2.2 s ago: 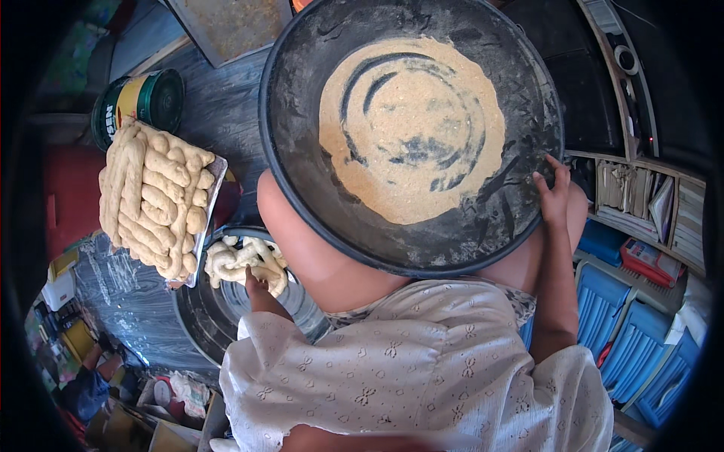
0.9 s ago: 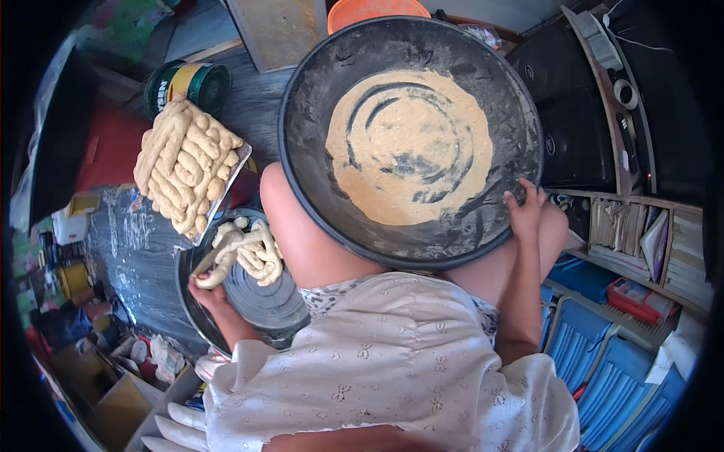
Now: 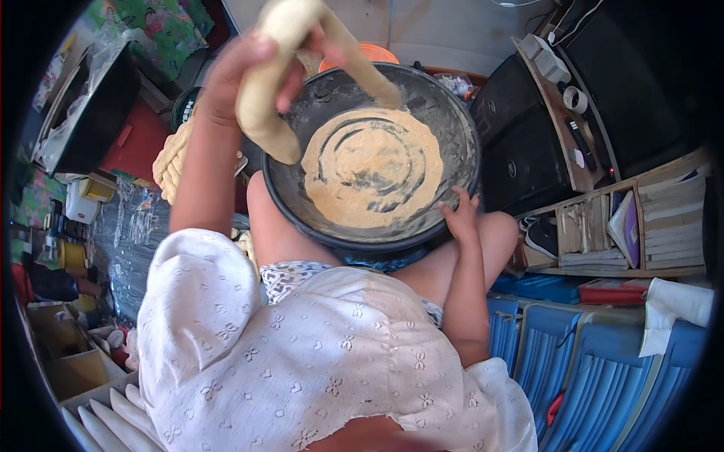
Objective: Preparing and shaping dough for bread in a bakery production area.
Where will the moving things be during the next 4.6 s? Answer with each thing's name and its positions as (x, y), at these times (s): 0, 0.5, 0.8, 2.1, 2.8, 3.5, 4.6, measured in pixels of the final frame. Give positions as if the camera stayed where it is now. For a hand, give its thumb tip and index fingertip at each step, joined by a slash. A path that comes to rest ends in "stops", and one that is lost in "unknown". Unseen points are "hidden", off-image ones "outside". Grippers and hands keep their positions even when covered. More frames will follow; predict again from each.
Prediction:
thick dough rope: (292, 17) (365, 150) (371, 146) (357, 149) (353, 146) (368, 170) (374, 178)
left hand: (261, 37)/(320, 37) (333, 198)/(323, 166) (334, 204)/(330, 176) (339, 180)/(332, 162) (340, 196)/(339, 176) (344, 184)/(339, 174) (388, 210)/(391, 180)
right hand: (441, 206)/(457, 188) (445, 209)/(462, 188) (553, 333)/(607, 278) (419, 127)/(425, 122) (369, 166)/(370, 157) (369, 200)/(368, 179) (408, 199)/(410, 172)

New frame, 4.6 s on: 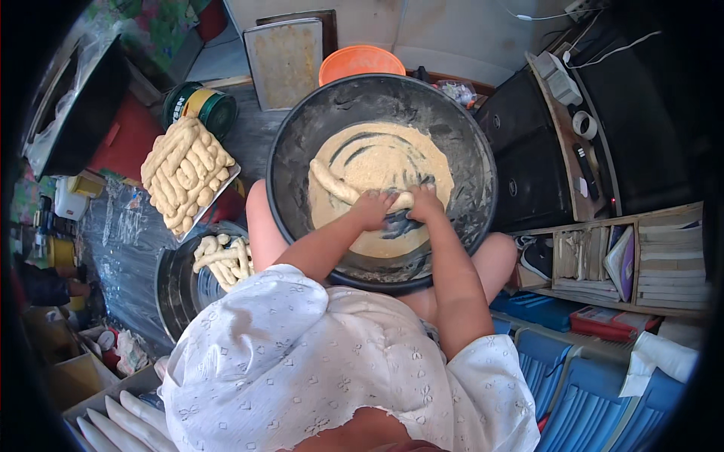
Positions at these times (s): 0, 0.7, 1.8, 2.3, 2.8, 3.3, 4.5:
thick dough rope: (379, 200) (370, 224) (404, 152) (390, 185) (355, 172) (407, 159) (309, 139)
left hand: (390, 228)/(394, 197) (405, 249)/(405, 232) (414, 109)/(415, 122) (368, 173)/(362, 143) (356, 182)/(354, 165) (427, 186)/(426, 157) (280, 152)/(336, 134)
right hand: (410, 217)/(413, 188) (420, 179)/(432, 167) (413, 169)/(401, 140) (388, 195)/(381, 183) (389, 223)/(390, 213) (371, 212)/(378, 182) (381, 254)/(382, 233)

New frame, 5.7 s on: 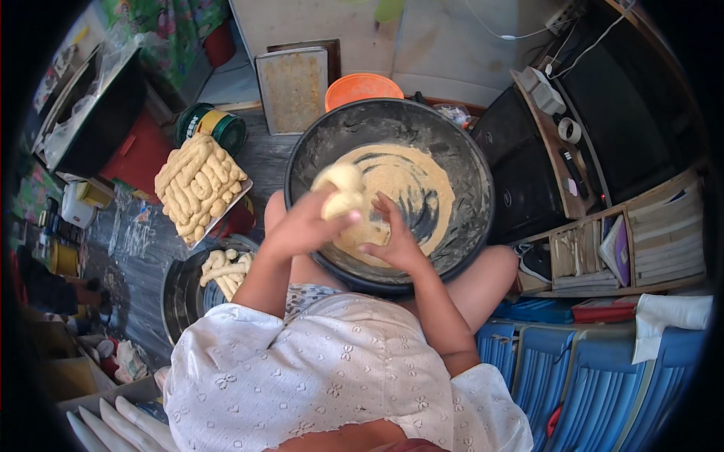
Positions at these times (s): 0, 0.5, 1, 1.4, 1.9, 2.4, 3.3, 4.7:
thick dough rope: (342, 186) (387, 223) (360, 227) (340, 165) (287, 168) (199, 210) (137, 217) (182, 186)
left hand: (358, 217)/(353, 202) (405, 239)/(410, 198) (343, 221)/(351, 217) (332, 243)/(347, 135) (264, 200)/(258, 113) (132, 208)/(124, 190) (108, 221)/(107, 222) (185, 186)/(184, 183)
right hand: (362, 244)/(376, 205) (340, 263)/(346, 229) (363, 238)/(362, 228) (365, 245)/(369, 217) (374, 259)/(376, 235) (310, 218)/(304, 204) (192, 193)/(196, 185) (203, 191)/(194, 182)

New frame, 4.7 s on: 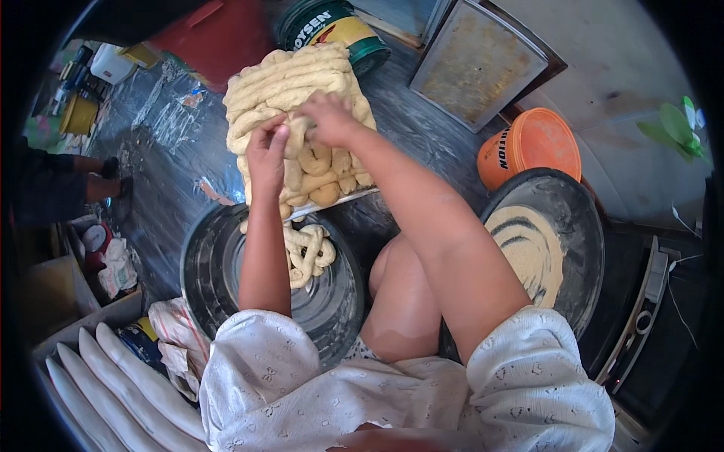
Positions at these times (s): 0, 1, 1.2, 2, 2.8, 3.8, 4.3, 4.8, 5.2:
thick dough rope: (283, 122) (301, 114) (308, 111) stops
long dough rope: (311, 251) (311, 251) (311, 251) (311, 251) (318, 250) (570, 363) (518, 322) (526, 319) (492, 339)
left hand: (291, 129)/(287, 118) (318, 130)/(308, 113) (385, 172)/(379, 144) (302, 279)/(295, 273) (319, 267)/(312, 262) (544, 361)/(549, 354) (483, 273)/(487, 250) (502, 255)/(505, 242) (504, 257)/(503, 244)
right hand: (311, 139)/(301, 116) (427, 150)/(441, 109) (536, 259)/(544, 251) (456, 289)/(459, 269) (461, 296)/(466, 277) (511, 340)/(511, 315) (538, 252)/(551, 252) (450, 252)/(448, 232) (469, 340)/(457, 326)

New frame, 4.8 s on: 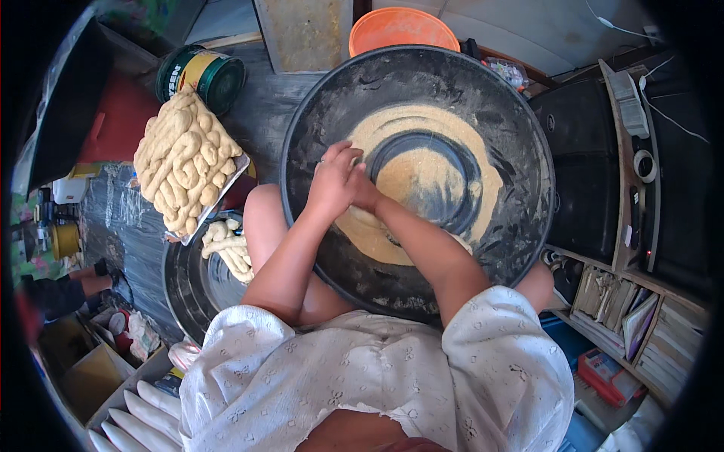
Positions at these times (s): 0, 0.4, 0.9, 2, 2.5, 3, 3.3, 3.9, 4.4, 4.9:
long dough rope: (379, 217) (368, 253) (372, 247) (419, 221) (437, 239) (459, 256) (378, 211) (185, 232) (155, 181) (175, 174)
left hand: (360, 166)/(357, 151) (367, 166)/(365, 154) (370, 177)/(364, 167) (371, 217)/(376, 186) (418, 224)/(415, 200) (481, 244)/(481, 220) (376, 67)/(376, 65) (101, 205)/(112, 195) (137, 199)/(138, 195) (175, 189)/(159, 180)
right hand: (328, 190)/(324, 173) (397, 270)/(386, 259) (423, 259)/(440, 229) (371, 257)/(381, 233) (416, 234)/(422, 203) (516, 226)/(475, 178) (383, 254)/(388, 245) (295, 213)/(278, 187) (192, 175)/(175, 166) (211, 152)/(211, 144)

